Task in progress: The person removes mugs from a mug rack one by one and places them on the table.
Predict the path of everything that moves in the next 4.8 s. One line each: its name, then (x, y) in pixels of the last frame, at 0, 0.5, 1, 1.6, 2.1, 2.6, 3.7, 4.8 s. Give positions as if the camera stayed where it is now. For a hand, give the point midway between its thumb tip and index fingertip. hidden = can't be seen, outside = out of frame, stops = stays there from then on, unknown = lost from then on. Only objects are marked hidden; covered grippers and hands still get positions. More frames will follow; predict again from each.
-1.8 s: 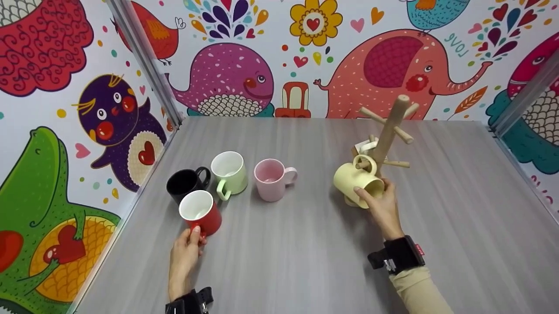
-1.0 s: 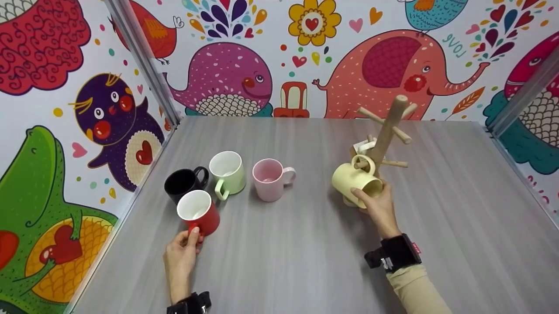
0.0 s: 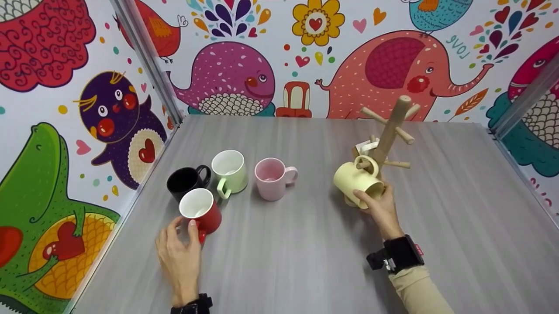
yellow mug: (357, 183) (358, 183) (358, 185) (358, 186) (358, 187) (360, 192) (364, 194) (362, 199)
left hand: (187, 224) (215, 217) (224, 214) (221, 215) (223, 214) (234, 214) (285, 203) (316, 197)

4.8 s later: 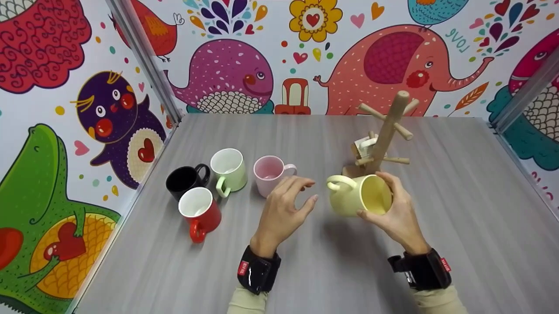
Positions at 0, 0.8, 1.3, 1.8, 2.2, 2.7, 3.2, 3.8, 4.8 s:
yellow mug: (361, 195) (354, 203) (352, 207) (348, 209) (347, 211) (346, 212) (343, 212) (336, 203) (308, 195)
left hand: (315, 194) (325, 197) (333, 205) (329, 212) (326, 214) (325, 216) (321, 216) (310, 213) (284, 211)
right hand: (367, 196) (360, 203) (355, 207) (351, 211) (350, 213) (348, 214) (346, 212) (361, 192) (393, 177)

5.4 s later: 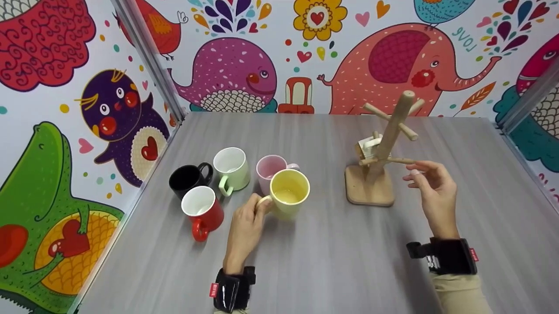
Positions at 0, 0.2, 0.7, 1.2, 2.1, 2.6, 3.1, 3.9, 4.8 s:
yellow mug: (288, 193) (284, 194) (277, 196) (266, 199) (256, 204) (253, 205) stops
left hand: (267, 210) (263, 211) (256, 213) (249, 216) (240, 220) (240, 222) (242, 224) (239, 221) (239, 210)
right hand: (414, 170) (418, 170) (420, 171) (416, 173) (408, 172) (408, 175) (407, 176) (400, 172) (392, 164)

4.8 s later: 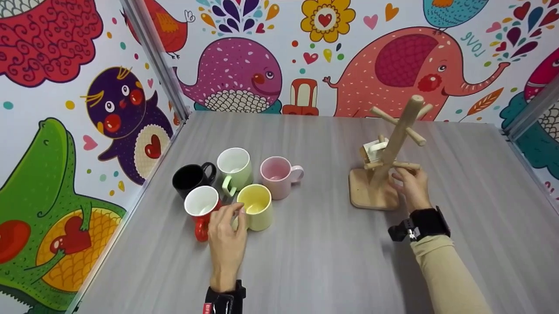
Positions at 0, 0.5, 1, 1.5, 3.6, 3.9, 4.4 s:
off-white mug: (375, 152) (375, 152) (375, 152) (375, 152) (383, 148) (388, 148) (412, 160)
left hand: (242, 212) (274, 220) (286, 225) (294, 230) (291, 230) stops
right hand: (397, 168) (395, 166) (393, 162) (389, 163) (394, 155) (396, 153) (416, 163)

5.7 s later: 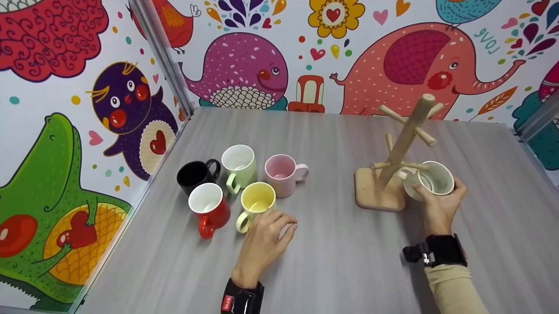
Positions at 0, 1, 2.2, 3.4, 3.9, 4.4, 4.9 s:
off-white mug: (429, 181) (421, 194) (396, 201) (365, 212) (357, 216) (354, 218) (352, 218)
left hand: (295, 228) (297, 228) (305, 226) (323, 221) (329, 227) (330, 232) (327, 235)
right hand: (431, 184) (423, 197) (396, 206) (366, 218) (357, 221) (352, 222) (351, 222)

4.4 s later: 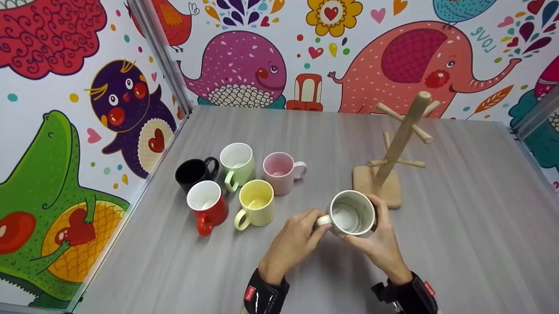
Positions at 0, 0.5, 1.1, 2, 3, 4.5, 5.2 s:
off-white mug: (351, 215) (349, 214) (348, 214) (331, 204) (317, 198) (299, 206) (296, 205)
left hand: (328, 229) (325, 231) (324, 231) (310, 222) (300, 217) (289, 222) (285, 224)
right hand: (349, 218) (348, 218) (348, 218) (372, 200) (389, 196) (390, 198) (388, 202)

